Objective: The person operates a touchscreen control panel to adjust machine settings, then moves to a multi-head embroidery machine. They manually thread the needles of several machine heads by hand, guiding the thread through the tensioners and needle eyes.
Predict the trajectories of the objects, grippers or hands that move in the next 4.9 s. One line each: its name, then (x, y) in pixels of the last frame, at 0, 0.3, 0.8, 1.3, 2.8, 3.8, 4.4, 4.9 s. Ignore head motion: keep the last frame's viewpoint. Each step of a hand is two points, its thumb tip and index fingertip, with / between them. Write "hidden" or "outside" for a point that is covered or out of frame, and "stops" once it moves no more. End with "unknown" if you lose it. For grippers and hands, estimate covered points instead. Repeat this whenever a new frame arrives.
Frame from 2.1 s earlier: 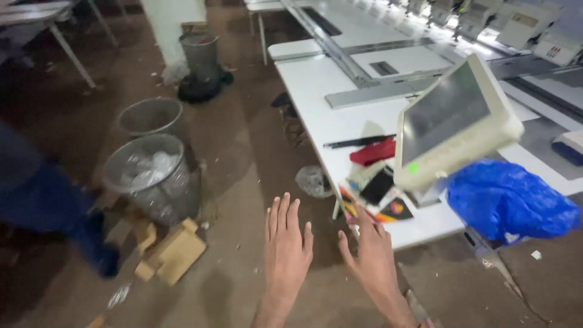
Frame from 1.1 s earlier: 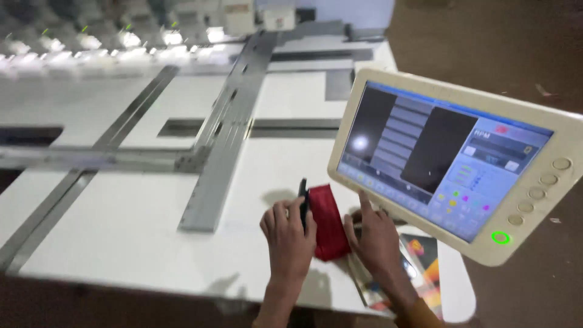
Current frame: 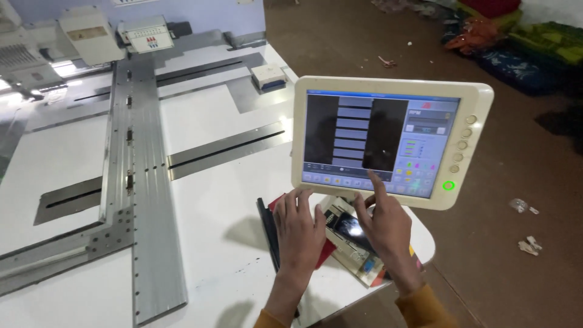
left hand: (318, 208)/(312, 192) (300, 214)/(294, 199) (306, 229)/(300, 214) (326, 270)/(325, 261) (410, 174)/(409, 165) (387, 205)/(379, 194) stops
right hand: (355, 197)/(369, 172) (326, 213)/(337, 186) (321, 237)/(331, 220) (361, 277)/(365, 266) (466, 138)/(491, 113) (462, 137)/(485, 113) (463, 140)/(486, 114) (461, 142)/(484, 115)

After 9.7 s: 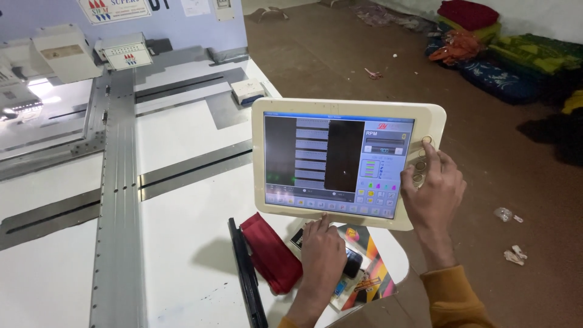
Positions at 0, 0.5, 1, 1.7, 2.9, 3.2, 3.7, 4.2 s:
left hand: (336, 234)/(334, 231) (336, 234)/(334, 235) (337, 235)/(334, 233) (336, 235)/(332, 232) outside outside unknown
right hand: (411, 167)/(426, 141) (412, 168)/(426, 142) (416, 164)/(426, 142) (413, 166)/(425, 142) outside outside outside outside

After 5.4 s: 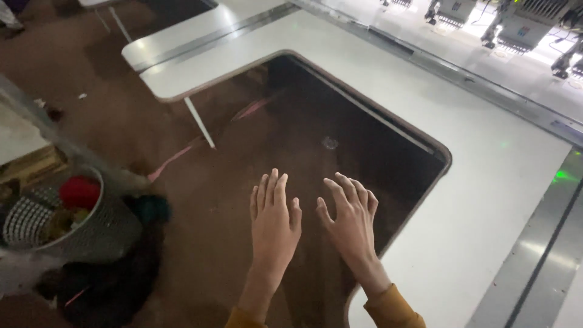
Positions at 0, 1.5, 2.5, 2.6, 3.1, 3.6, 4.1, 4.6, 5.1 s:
left hand: (295, 200)/(284, 176) (356, 57)/(356, 44) (480, 26)/(485, 25) (497, 30)/(501, 30) outside outside outside outside outside
right hand: (319, 202)/(326, 181) (366, 66)/(375, 57) (477, 40)/(487, 42) (494, 43)/(503, 43) outside outside outside outside outside

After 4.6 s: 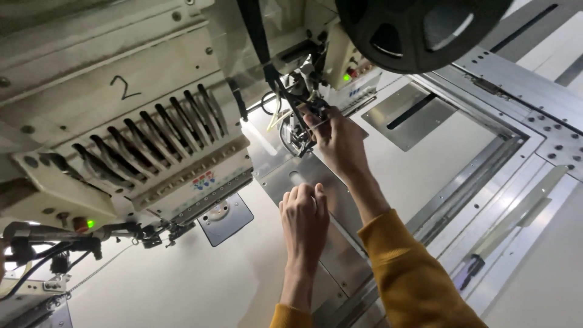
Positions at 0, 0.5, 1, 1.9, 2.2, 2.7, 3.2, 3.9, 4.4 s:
thin embroidery thread: hidden hidden hidden (323, 112) (322, 115) (317, 118) (347, 127) (353, 150) (379, 156)
left hand: (317, 186)/(316, 203) (321, 184)/(318, 204) (315, 183)/(312, 200) (297, 143)/(298, 157) (293, 143)/(294, 156) (293, 141)/(297, 155) (301, 139)/(301, 154) (319, 150)/(325, 154) (374, 151)/(375, 152)
right hand: (302, 120)/(316, 125) (310, 119)/(313, 124) (325, 98)/(310, 120) (330, 103)/(310, 128) (331, 104)/(305, 130) (303, 122)/(314, 129) (362, 135)/(360, 136) (358, 158)/(353, 159) (388, 164)/(381, 169)

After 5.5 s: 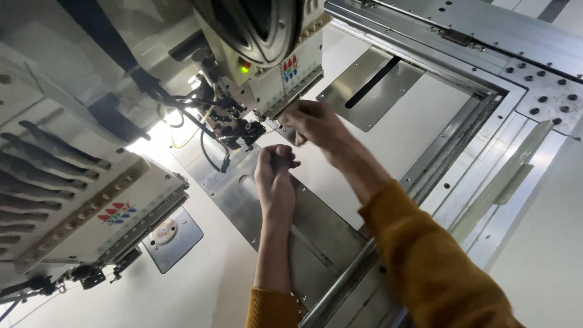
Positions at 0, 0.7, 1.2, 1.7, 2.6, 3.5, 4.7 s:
thin embroidery thread: (278, 126) (282, 128) (291, 134) (289, 142) (285, 124) (283, 115) (305, 113)
left hand: (280, 150)/(289, 150) (278, 154)/(284, 156) (279, 154)/(285, 156) (274, 153)/(278, 150) (329, 161)/(332, 165) (316, 160)/(319, 159) (302, 154)/(305, 157)
right hand: (285, 118)/(285, 124) (285, 115)/(296, 110) (298, 127)/(307, 122) (301, 144)/(295, 139) (298, 116)/(298, 122) (282, 110)/(291, 119) (303, 111)/(305, 103)

